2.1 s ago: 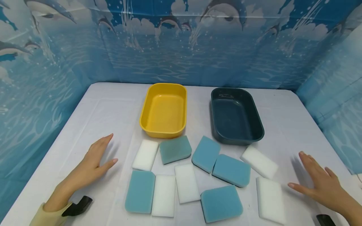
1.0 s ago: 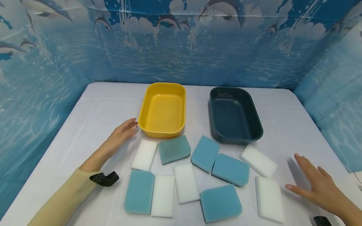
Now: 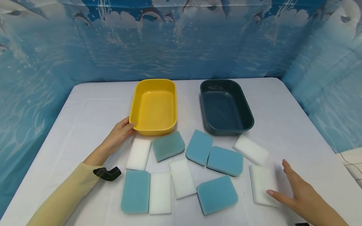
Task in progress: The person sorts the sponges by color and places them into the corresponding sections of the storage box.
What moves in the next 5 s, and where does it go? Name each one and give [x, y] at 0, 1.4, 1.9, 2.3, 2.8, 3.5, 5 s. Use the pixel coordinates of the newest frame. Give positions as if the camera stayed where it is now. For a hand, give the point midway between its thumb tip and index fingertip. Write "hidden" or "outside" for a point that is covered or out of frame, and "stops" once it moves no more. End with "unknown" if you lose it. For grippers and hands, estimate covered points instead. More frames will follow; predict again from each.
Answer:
white rectangular sponge: [264, 186] [264, 184] [272, 174] [269, 162] [259, 147] [232, 126] [176, 104]
right hand: [283, 174] [269, 184] [275, 176] [272, 162] [263, 149] [240, 131] [184, 107]

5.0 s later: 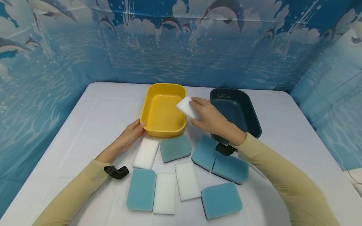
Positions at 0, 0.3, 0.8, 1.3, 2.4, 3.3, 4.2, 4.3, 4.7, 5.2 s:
white rectangular sponge: [188, 108] [179, 108] [168, 108] [167, 107] [168, 114] stops
right hand: [195, 111] [185, 111] [174, 111] [172, 109] [172, 109] [180, 109] [206, 125] [209, 127] [228, 136] [254, 147]

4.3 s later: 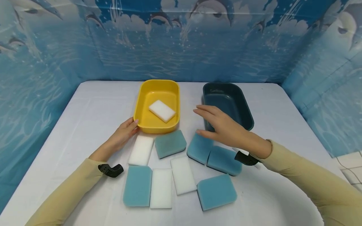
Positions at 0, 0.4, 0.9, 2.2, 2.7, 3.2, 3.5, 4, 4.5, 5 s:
white rectangular sponge: [247, 155] [247, 155] [247, 155] [247, 155] [254, 152] [254, 152] [254, 152] [258, 154] [255, 148] [239, 133]
right hand: [201, 122] [221, 130] [246, 140] [261, 156] [260, 156] [262, 156] [264, 158] [268, 160] [266, 155] [252, 139]

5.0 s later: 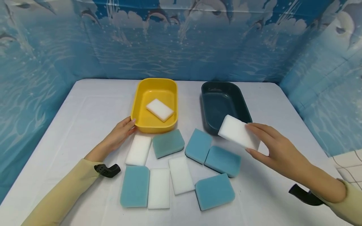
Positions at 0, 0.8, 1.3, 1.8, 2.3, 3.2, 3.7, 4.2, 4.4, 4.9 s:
white rectangular sponge: [240, 133] [207, 118] [187, 113] [171, 107] [159, 110] stops
right hand: [251, 139] [218, 123] [199, 115] [181, 110] [170, 113] [167, 108] [172, 113] [178, 117] [181, 121] [184, 139]

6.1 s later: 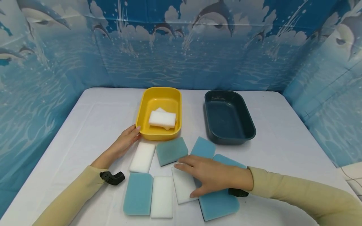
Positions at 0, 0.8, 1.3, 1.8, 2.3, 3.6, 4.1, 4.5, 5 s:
white rectangular sponge: [184, 185] [184, 185] [185, 185] [186, 183] [187, 180] [179, 143] [174, 124] [173, 117] [171, 112]
right hand: [187, 181] [185, 188] [184, 187] [186, 186] [187, 184] [182, 145] [177, 126] [176, 119] [173, 114]

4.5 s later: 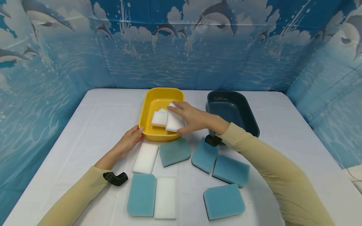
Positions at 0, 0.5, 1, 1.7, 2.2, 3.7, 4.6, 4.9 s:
white rectangular sponge: [176, 117] [174, 113] [173, 110] stops
right hand: [178, 119] [175, 114] [177, 109] [179, 108] [181, 112] [177, 156] [170, 188] [168, 198]

